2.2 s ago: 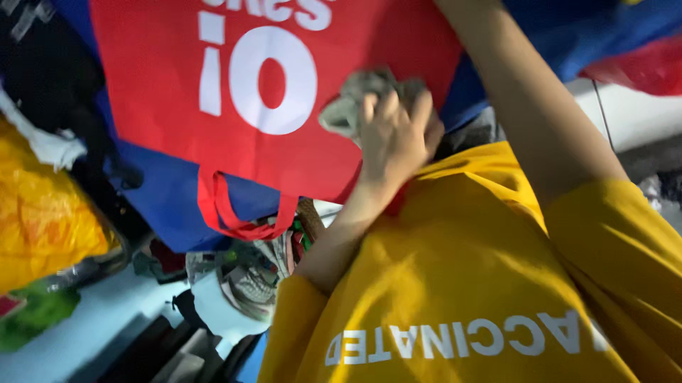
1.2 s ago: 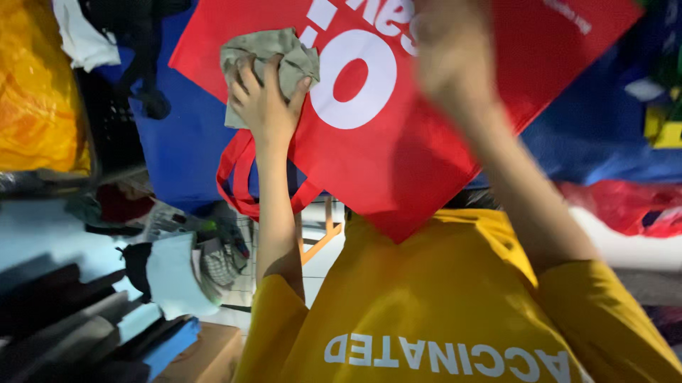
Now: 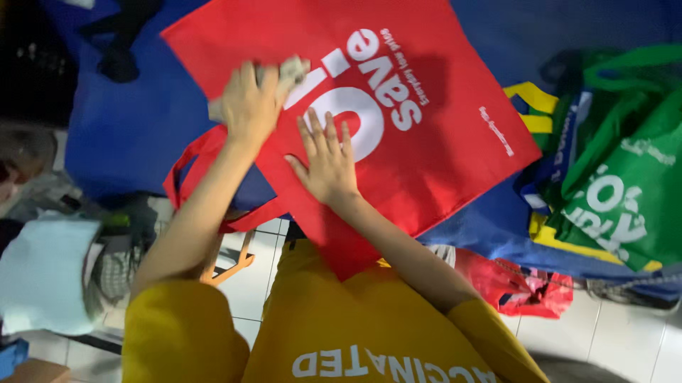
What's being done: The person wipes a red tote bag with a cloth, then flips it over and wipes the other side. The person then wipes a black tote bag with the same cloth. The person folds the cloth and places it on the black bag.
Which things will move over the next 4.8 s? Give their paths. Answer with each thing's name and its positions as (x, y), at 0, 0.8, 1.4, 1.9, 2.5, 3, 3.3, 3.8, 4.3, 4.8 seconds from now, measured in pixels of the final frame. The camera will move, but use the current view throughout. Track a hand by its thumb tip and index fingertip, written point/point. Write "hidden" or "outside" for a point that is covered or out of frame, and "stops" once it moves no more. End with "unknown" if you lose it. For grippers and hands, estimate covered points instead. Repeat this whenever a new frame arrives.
grey-beige wiping cloth: (264, 85) (256, 54) (305, 102) outside (326, 46) (390, 84) outside (390, 38) (433, 139) outside
left hand: (281, 79)/(267, 63) (277, 44)/(262, 28) (321, 105)/(312, 87) outside (337, 55)/(320, 29) (386, 84)/(386, 67) outside (393, 62)/(395, 49) (434, 140)/(437, 122) outside
right hand: (288, 157)/(303, 116) (289, 138)/(300, 98) (291, 147)/(302, 110) (290, 151)/(303, 112) (289, 159)/(298, 124) (398, 177)/(412, 145) (399, 180)/(411, 150) (398, 178)/(411, 149) (403, 179)/(417, 157) (403, 183)/(414, 155)

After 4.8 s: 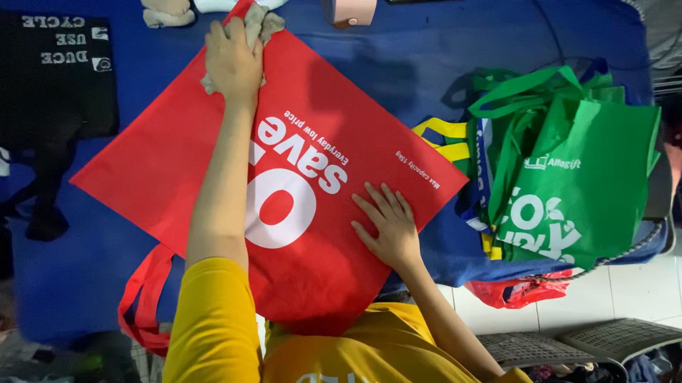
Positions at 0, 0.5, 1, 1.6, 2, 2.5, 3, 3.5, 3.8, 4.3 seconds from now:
grey-beige wiping cloth: (247, 45) (263, 38) (413, 153) (270, 57) (244, 45) (372, 208) (171, 89) (361, 237) (251, 154) (316, 203)
left hand: (258, 33)/(239, 19) (281, 25)/(255, 2) (424, 158)/(417, 144) (295, 59)/(285, 42) (264, 32)/(249, 15) (382, 220)/(384, 206) (185, 79)/(164, 67) (370, 241)/(363, 233) (260, 154)/(255, 150) (314, 214)/(301, 198)
right hand: (355, 225)/(356, 196) (366, 213)/(368, 189) (417, 177)/(433, 158) (418, 177)/(433, 155) (417, 172)/(431, 152) (414, 172)/(428, 150) (416, 171)/(431, 148) (421, 166)/(433, 145) stops

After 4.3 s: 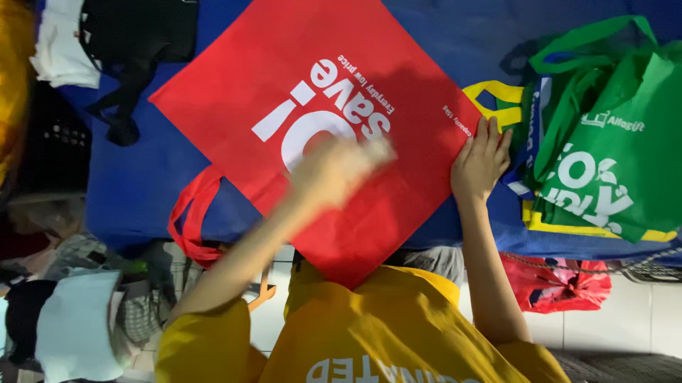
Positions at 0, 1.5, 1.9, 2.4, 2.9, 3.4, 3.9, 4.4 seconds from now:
red O!save tote bag: (326, 117) (326, 117) (326, 117) (343, 133) (343, 133) (327, 150) (285, 165) (87, 174)
grey-beige wiping cloth: (360, 157) (225, 127) (332, 207) (225, 273) (110, 159) (132, 175) stops
left hand: (356, 169)/(346, 151) (230, 133)/(206, 125) (319, 227)/(312, 216) (231, 280)/(212, 264) (127, 149)/(85, 157) (198, 176)/(168, 148) (180, 194)/(152, 166) outside
right hand: (469, 138)/(485, 118) (403, 208)/(412, 182) (404, 214)/(409, 188) (393, 229)/(397, 203) (383, 253)/(384, 218) (385, 244)/(380, 224) (362, 279)/(355, 264) (303, 297)/(281, 291)

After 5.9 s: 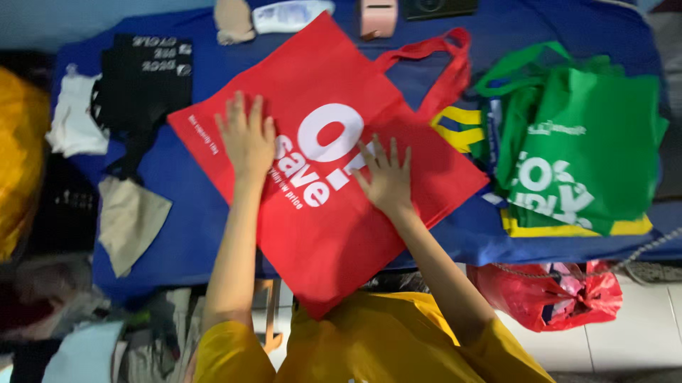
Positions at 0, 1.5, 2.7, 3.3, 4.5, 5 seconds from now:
grey-beige wiping cloth: (130, 220) (161, 181) hidden (297, 147) (319, 204) (262, 122)
left hand: (272, 119)/(259, 97) (190, 186)/(143, 172) unknown
right hand: (349, 170)/(359, 136) (313, 235)/(310, 185) (349, 270)/(325, 256) (347, 270)/(328, 245) (352, 279)/(338, 253) (346, 270)/(328, 244)

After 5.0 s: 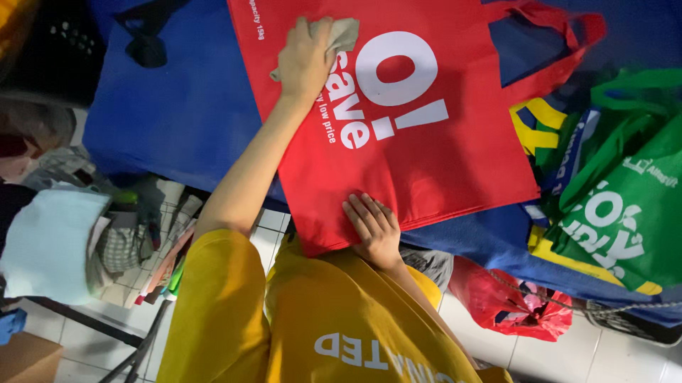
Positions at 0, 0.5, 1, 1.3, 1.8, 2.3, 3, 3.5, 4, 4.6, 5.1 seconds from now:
grey-beige wiping cloth: (325, 43) (342, 142) (335, 81) (371, 199) (353, 241) (448, 215) (452, 222) (420, 12) (446, 103) (389, 97) (402, 212)
left hand: (333, 50)/(328, 19) (335, 155)/(346, 140) (336, 98)/(327, 73) (362, 221)/(376, 205) (339, 249)/(357, 223) (442, 232)/(462, 209) (438, 234)/(458, 217) (416, 15)/(422, 2) (436, 121)/(444, 91) (374, 99)/(374, 92) (379, 201)/(394, 196)
right hand: (353, 233)/(347, 203) (351, 235)/(347, 204) (373, 241)/(381, 209) (375, 237)/(383, 218) (373, 245)/(393, 219) (384, 251)/(408, 232) (396, 263)/(437, 234) (392, 263)/(425, 231) (394, 260)/(429, 226) (365, 257)/(362, 229) (363, 252)/(363, 234)

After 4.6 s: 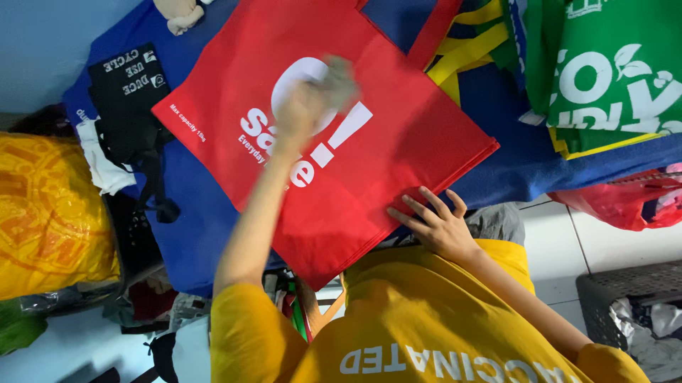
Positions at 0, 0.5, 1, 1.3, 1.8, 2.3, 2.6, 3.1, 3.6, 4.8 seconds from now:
red O!save tote bag: (314, 126) (314, 126) (314, 126) (314, 126) (314, 126) (314, 126) (314, 126) (314, 126) (314, 126) (214, 76)
grey-beige wiping cloth: (334, 85) (409, 175) (258, 103) (426, 178) (259, 22) (377, 120) (363, 113) (230, 22) (163, 176) (178, 201)
left hand: (322, 97)/(319, 91) (383, 180)/(391, 168) (272, 119)/(258, 109) (393, 186)/(396, 172) (270, 36)/(261, 22) (360, 137)/(362, 113) (353, 127)/(350, 120) (243, 33)/(220, 11) (196, 171)/(164, 173) (63, 134)/(62, 126)
right hand: (420, 232)/(393, 211) (416, 228)/(399, 214) (415, 228)/(393, 213) (417, 227)/(400, 214) (419, 224)/(397, 209) (419, 225)/(399, 207) (423, 231)/(402, 210) (428, 226)/(403, 206) (424, 197)/(411, 167) outside

